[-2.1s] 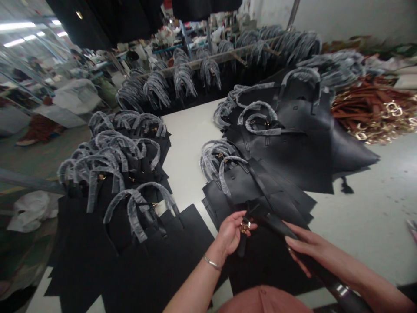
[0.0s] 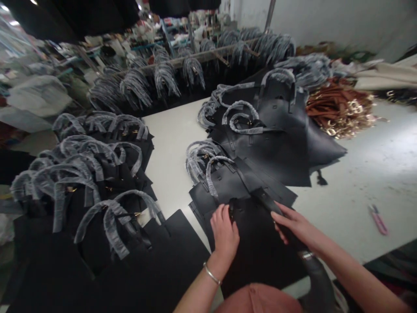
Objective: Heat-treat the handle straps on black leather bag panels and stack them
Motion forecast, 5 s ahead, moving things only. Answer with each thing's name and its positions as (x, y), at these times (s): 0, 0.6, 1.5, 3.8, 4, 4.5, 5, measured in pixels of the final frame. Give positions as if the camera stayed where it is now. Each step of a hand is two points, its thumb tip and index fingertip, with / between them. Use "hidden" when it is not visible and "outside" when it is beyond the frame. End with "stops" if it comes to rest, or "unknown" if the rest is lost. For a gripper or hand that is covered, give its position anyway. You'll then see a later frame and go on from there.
black heat nozzle with hose: (275, 210) (305, 216) (323, 223) hidden (296, 236) (294, 226) (294, 230)
black leather bag panel with handle: (257, 243) (268, 238) (270, 244) (281, 253) (277, 249) (275, 244) (272, 245)
left hand: (236, 223)/(234, 208) (254, 206)/(251, 195) (254, 206)/(250, 194) (235, 216)/(235, 210) (265, 252)/(267, 238) stops
right hand: (270, 213)/(268, 203) (293, 203)/(295, 209) (315, 216)/(313, 219) unknown

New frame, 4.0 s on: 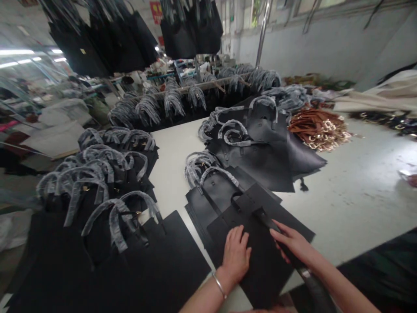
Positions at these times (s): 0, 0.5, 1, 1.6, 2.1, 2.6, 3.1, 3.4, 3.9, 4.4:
black heat nozzle with hose: (275, 230) (273, 222) (272, 224) (258, 226) (257, 235) (244, 234) (254, 219) (267, 215) (254, 232) (236, 254)
black leather bag panel with handle: (259, 243) (255, 238) (252, 239) (250, 238) (252, 241) (249, 231) (248, 234) (249, 234) (236, 232) (168, 262)
left hand: (249, 247)/(251, 234) (251, 249)/(252, 234) (251, 248)/(250, 234) (250, 247)/(249, 233) (252, 255)/(255, 252) (254, 256)/(254, 253) (231, 237)/(229, 225) (226, 224)/(218, 213) (215, 213)/(212, 215) (145, 244)/(133, 254)
right hand: (270, 229)/(269, 220) (265, 213)/(264, 215) (267, 223)/(267, 216) (251, 221)/(251, 218) (249, 236)/(248, 225) (242, 239)/(243, 228) (249, 223)/(253, 212) (259, 210)/(263, 207) unknown

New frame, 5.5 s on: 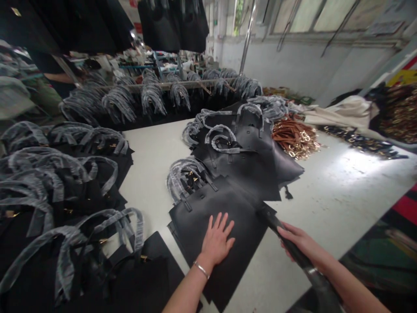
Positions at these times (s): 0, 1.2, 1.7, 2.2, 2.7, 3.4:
black heat nozzle with hose: (280, 230) (260, 209) (265, 201) (258, 200) (257, 203) (244, 229)
black leather bag panel with handle: (225, 235) (239, 247) (240, 241) (240, 241) (239, 241) (236, 247)
left hand: (235, 239)/(235, 222) (248, 260)/(246, 236) stops
right hand: (274, 225)/(272, 223) (254, 203)/(254, 206) (257, 195)/(257, 196) (251, 193)/(252, 197) (252, 199)/(252, 195) (240, 228)/(239, 220)

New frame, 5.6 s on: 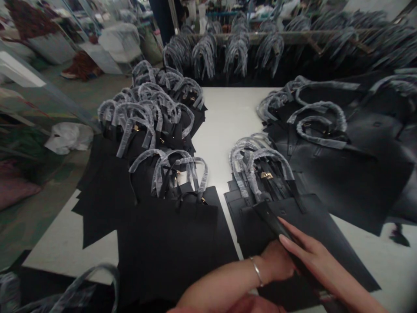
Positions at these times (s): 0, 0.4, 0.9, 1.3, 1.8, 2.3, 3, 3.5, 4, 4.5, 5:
black heat nozzle with hose: (280, 230) (269, 244) (265, 240) (257, 227) (265, 235) (266, 239) (265, 238) (264, 236) (257, 222) (266, 232) (267, 234)
black leather bag panel with handle: (306, 248) (310, 248) (310, 248) (310, 248) (317, 233) (320, 223) stops
left hand: (299, 261)/(305, 257) (240, 215)/(246, 211) (232, 193)/(235, 199) (250, 248)/(254, 240) (249, 241)/(256, 237) (242, 215)/(238, 216) (242, 210)/(238, 212) (253, 251)/(258, 247) (264, 262)/(271, 257) (246, 234)/(253, 233) (240, 209)/(237, 211)
right hand: (280, 236)/(276, 219) (269, 248)/(265, 233) (266, 242)/(262, 229) (255, 226)/(253, 216) (265, 236)/(263, 226) (266, 240)/(262, 229) (267, 243)/(264, 230) (266, 240)/(262, 228) (256, 224)/(254, 212) (265, 235)/(262, 225) (266, 237)/(263, 226)

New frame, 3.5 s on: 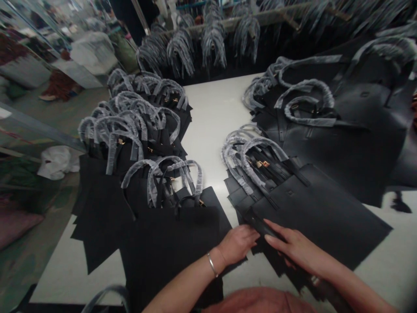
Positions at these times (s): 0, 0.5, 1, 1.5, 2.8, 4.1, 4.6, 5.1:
black heat nozzle with hose: (266, 229) (257, 217) (267, 225) (268, 227) hidden (242, 198) (238, 192) (239, 192)
left hand: (257, 245)/(262, 240) (270, 255)/(277, 248) (248, 229)/(255, 228) (239, 205)/(236, 207) (266, 248)/(268, 241) (262, 245)/(270, 236) stops
right hand: (267, 234)/(263, 221) (255, 219)/(253, 207) (266, 229)/(263, 218) (267, 230)/(263, 218) unknown

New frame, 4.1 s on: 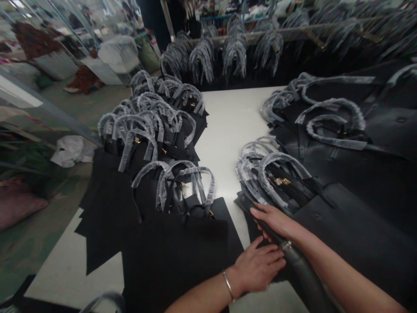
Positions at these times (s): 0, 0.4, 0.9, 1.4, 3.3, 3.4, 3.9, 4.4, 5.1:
black heat nozzle with hose: (258, 217) (254, 209) (255, 209) (252, 202) (252, 206) (255, 209) (264, 213) (262, 231) (340, 269)
black leather bag panel with handle: (355, 242) (355, 242) (355, 242) (355, 242) (355, 242) (355, 242) (355, 242) (355, 242) outside
left hand: (278, 274)/(287, 265) (278, 273)/(285, 264) (278, 273)/(286, 263) (278, 276)/(285, 265) (257, 234)/(261, 224) (257, 234)/(260, 223) (260, 245)/(265, 240) (285, 274)/(288, 267) (272, 220)/(275, 221)
right hand: (250, 207)/(250, 204) (247, 198)/(246, 197) (248, 201)/(248, 199) (248, 199)/(250, 193) (248, 201)/(249, 198) (249, 202)/(250, 200) (260, 211)/(259, 203) (261, 231)/(259, 220) (340, 282)/(336, 255)

